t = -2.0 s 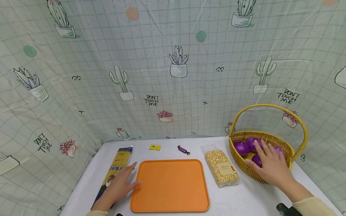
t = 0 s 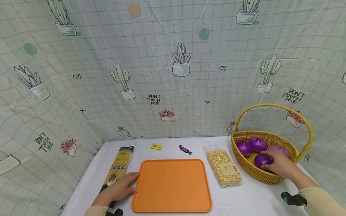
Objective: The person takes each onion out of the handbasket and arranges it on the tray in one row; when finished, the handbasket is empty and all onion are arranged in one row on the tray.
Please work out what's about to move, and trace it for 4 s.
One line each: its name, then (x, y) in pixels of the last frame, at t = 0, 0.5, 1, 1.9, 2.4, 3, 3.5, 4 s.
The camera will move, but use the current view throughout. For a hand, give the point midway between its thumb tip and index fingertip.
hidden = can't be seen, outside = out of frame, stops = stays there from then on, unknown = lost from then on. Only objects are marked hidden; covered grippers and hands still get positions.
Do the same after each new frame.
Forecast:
dark purple onion: (263, 161) (263, 161) (263, 160) (262, 158) (259, 156) (248, 155) (236, 156) (220, 160)
right hand: (260, 158) (260, 159) (260, 158) (258, 156) (254, 154) (243, 152) (231, 154) (217, 159)

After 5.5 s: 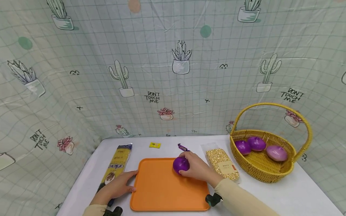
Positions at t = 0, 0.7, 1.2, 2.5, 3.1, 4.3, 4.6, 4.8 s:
dark purple onion: (181, 165) (165, 164) (157, 162) (150, 162) stops
right hand: (181, 164) (165, 162) (157, 161) (150, 161) (149, 161) (151, 159) (153, 159) (155, 160)

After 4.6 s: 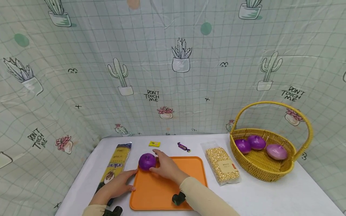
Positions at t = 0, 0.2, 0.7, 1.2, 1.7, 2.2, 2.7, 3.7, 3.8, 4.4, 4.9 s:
right hand: (153, 158) (155, 159) (159, 159) (165, 160) (173, 161) (180, 163) (184, 164) (196, 164) (198, 164) (206, 160) (218, 155)

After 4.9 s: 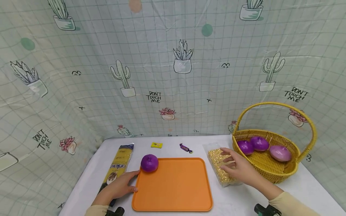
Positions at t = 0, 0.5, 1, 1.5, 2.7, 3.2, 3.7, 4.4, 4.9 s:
right hand: (220, 156) (234, 150) (243, 146) (247, 144) (242, 144) (243, 145) (243, 145) (245, 146) (246, 145)

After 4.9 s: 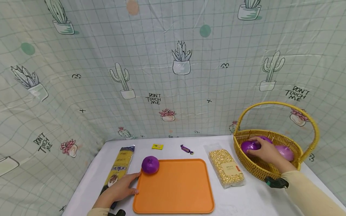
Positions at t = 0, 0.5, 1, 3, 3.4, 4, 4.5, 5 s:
dark purple onion: (250, 148) (251, 148) (253, 149) (228, 165) (220, 167) (206, 170) (197, 170) (190, 169)
right hand: (248, 145) (248, 146) (248, 146) (225, 164) (217, 166) (204, 168) (196, 169) (189, 167)

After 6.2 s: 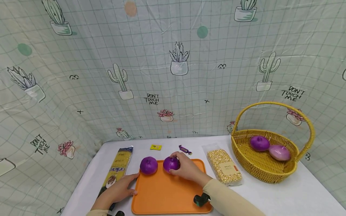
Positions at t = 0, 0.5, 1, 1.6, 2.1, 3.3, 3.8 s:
right hand: (171, 164) (167, 163) (166, 163) (165, 163) (168, 161) (178, 163) (184, 164)

